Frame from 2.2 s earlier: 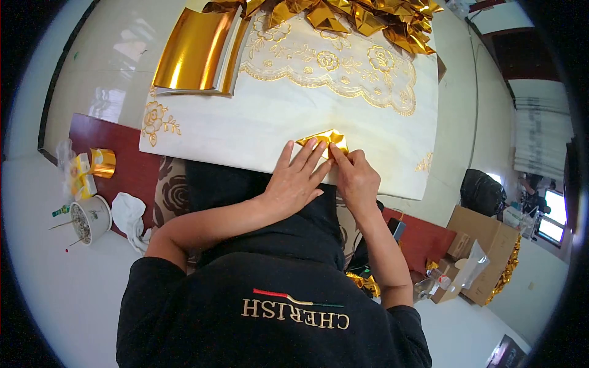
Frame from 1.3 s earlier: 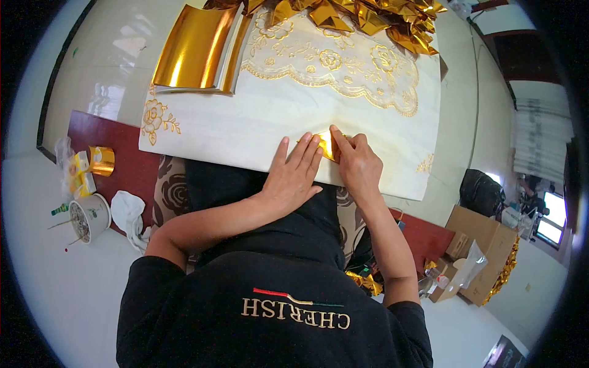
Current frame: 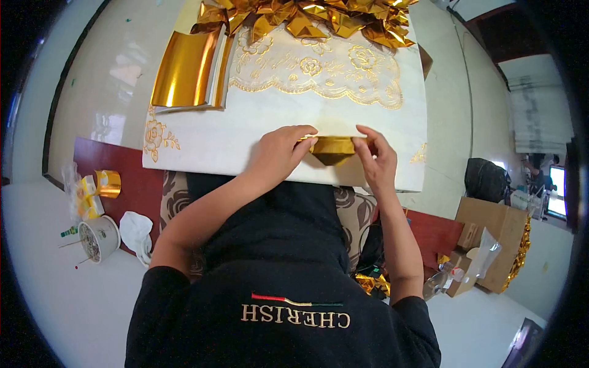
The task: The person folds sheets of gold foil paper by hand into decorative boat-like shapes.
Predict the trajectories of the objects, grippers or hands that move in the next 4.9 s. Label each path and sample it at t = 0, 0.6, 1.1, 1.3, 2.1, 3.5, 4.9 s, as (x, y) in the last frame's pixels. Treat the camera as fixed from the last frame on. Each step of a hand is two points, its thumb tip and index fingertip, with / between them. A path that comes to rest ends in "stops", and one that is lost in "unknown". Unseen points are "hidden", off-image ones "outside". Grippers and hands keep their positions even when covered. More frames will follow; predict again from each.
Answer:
folded gold foil paper: (332, 149) (342, 130) (345, 127) (338, 132) (340, 132) (336, 127) (336, 129)
left hand: (313, 140)/(311, 133) (334, 154)/(335, 121) stops
right hand: (353, 142)/(355, 131) (370, 109)/(367, 111) (329, 111)/(325, 121) (350, 99)/(345, 115) (355, 98)/(348, 116) (370, 93)/(360, 114) (372, 99)/(361, 115)

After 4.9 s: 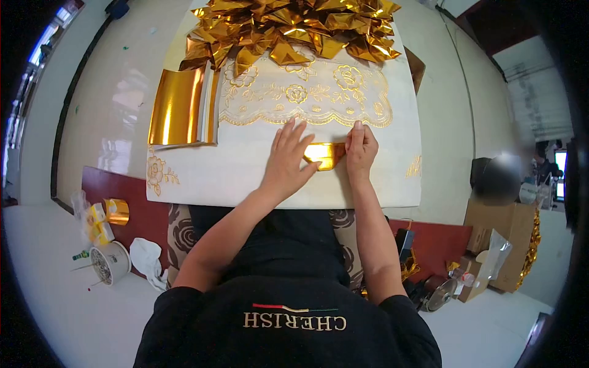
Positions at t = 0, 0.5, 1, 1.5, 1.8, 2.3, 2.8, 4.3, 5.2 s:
folded gold foil paper: (324, 155) (325, 156) (321, 154) (322, 153) (319, 143) (316, 167) stops
left hand: (316, 161)/(312, 133) (316, 169)/(313, 149) (311, 159)/(307, 154) (311, 153)/(311, 141) (305, 159)/(310, 144) (307, 175)/(309, 160) (304, 180)/(305, 166) (310, 176)/(309, 170) (303, 174)/(303, 162)
right hand: (358, 121)/(348, 138) (365, 129)/(358, 132) (346, 137)/(344, 135) (343, 125)/(344, 121) (333, 138)/(336, 127) (329, 165)/(331, 155) (325, 173)/(328, 166) (322, 175)/(327, 164) (330, 170)/(338, 169)

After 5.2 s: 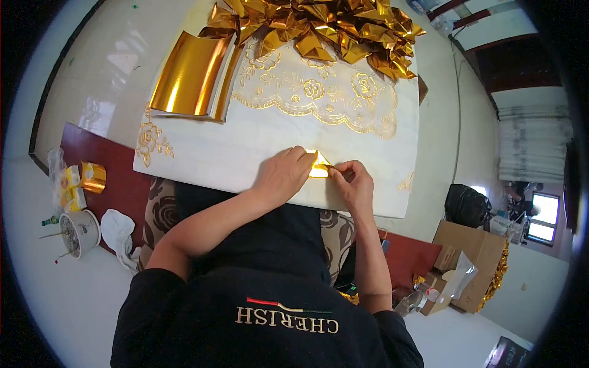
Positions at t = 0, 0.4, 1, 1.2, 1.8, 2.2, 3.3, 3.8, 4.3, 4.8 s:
folded gold foil paper: (318, 165) (318, 163) (348, 94) (353, 76) (372, 53) (370, 53) (365, 49) (360, 45) (357, 50) (357, 52)
left hand: (307, 170)/(310, 158) (304, 169)/(308, 152) (330, 86)/(332, 79) (337, 64)/(341, 61) (371, 47)/(363, 42) (365, 44)/(359, 41) (352, 47)/(352, 35) (338, 43)/(339, 31) (336, 48)/(331, 44) (339, 51)/(331, 51)
right hand: (332, 171)/(339, 171) (331, 168)/(336, 166) (371, 103)/(371, 99) (368, 94)/(368, 87) (392, 62)/(389, 62) (391, 59)/(389, 62) (382, 61)/(384, 51) (382, 61)/(385, 53) (378, 62)/(380, 56) (375, 62)/(376, 57)

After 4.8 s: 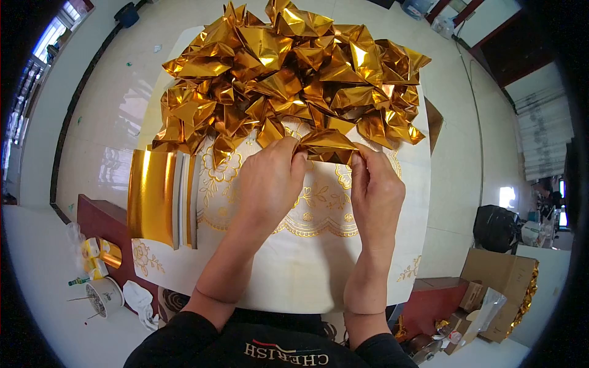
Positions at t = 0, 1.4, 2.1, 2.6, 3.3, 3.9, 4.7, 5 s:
folded gold foil paper: (327, 147) (342, 144) (347, 148) (345, 143) (344, 146) (350, 144) (346, 156) (353, 167)
left hand: (301, 152)/(293, 151) (340, 159)/(334, 173) (345, 172)/(338, 181) (341, 166)/(332, 177) (342, 168)/(336, 172) (344, 166)/(336, 170) (321, 157)/(318, 163) (334, 169)/(327, 173)
right hand: (354, 157)/(356, 148) (368, 151)/(365, 148) (374, 152)/(374, 161) (370, 155)/(373, 162) (368, 154)/(371, 164) (375, 152)/(377, 160) (370, 153)/(376, 150) (369, 154)/(376, 149)

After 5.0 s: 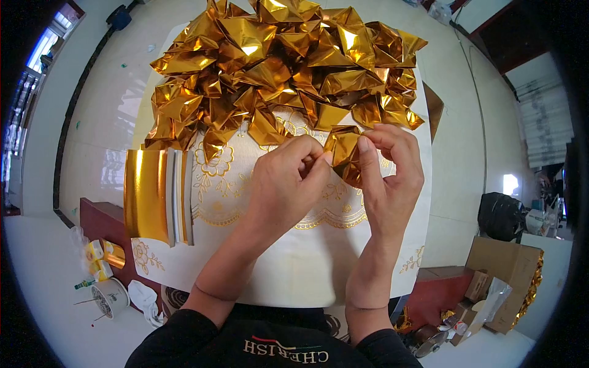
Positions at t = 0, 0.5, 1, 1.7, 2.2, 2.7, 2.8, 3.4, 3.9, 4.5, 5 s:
folded gold foil paper: (345, 155) (349, 160) (341, 158) (329, 130) (343, 133) (349, 133) (352, 136) (347, 133) (344, 135) (334, 132) (334, 131)
left hand: (326, 158)/(318, 162) (329, 162)/(322, 169) (320, 149)/(320, 121) (289, 127)/(288, 103) (307, 144)/(298, 109) (310, 145)/(300, 115) (311, 146)/(308, 113) (312, 142)/(305, 112) (304, 138)/(292, 97) (287, 136)/(289, 97) (296, 139)/(297, 101)
right hand: (362, 140)/(369, 135) (368, 139)/(374, 137) (349, 143)/(358, 140) (370, 147)/(369, 102) (376, 141)/(379, 105) (372, 139)/(383, 105) (374, 138)/(386, 105) (376, 142)/(377, 106) (379, 142)/(378, 108) (368, 150)/(382, 106) (370, 146)/(372, 107)

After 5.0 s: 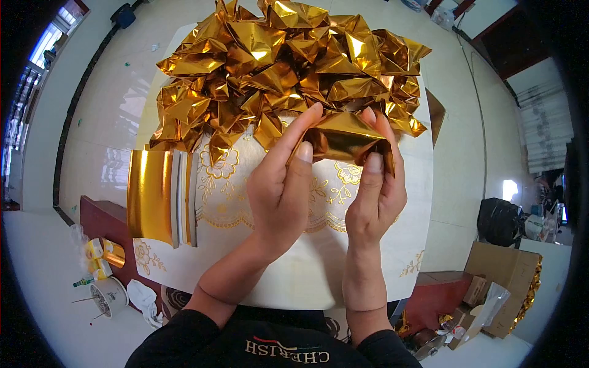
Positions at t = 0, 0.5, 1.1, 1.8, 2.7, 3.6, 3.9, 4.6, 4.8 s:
folded gold foil paper: (342, 138) (353, 135) (345, 136) (330, 137) (322, 167) (353, 131) (351, 134) (355, 138) (366, 150)
left hand: (305, 145)/(307, 107) (311, 147)/(308, 122) (303, 140)/(307, 109) (289, 131)/(285, 107) (277, 116)/(288, 108) (309, 137)/(312, 142) (312, 139)/(315, 148) (327, 160)/(324, 161) (337, 168)/(333, 173)
right hand: (377, 154)/(379, 116) (383, 150)/(390, 116) (371, 152)/(387, 118) (362, 157)/(377, 123) (365, 147)/(368, 134) (412, 144)/(407, 139) (412, 144)/(406, 141) (393, 143)/(396, 137) (385, 148)/(391, 142)

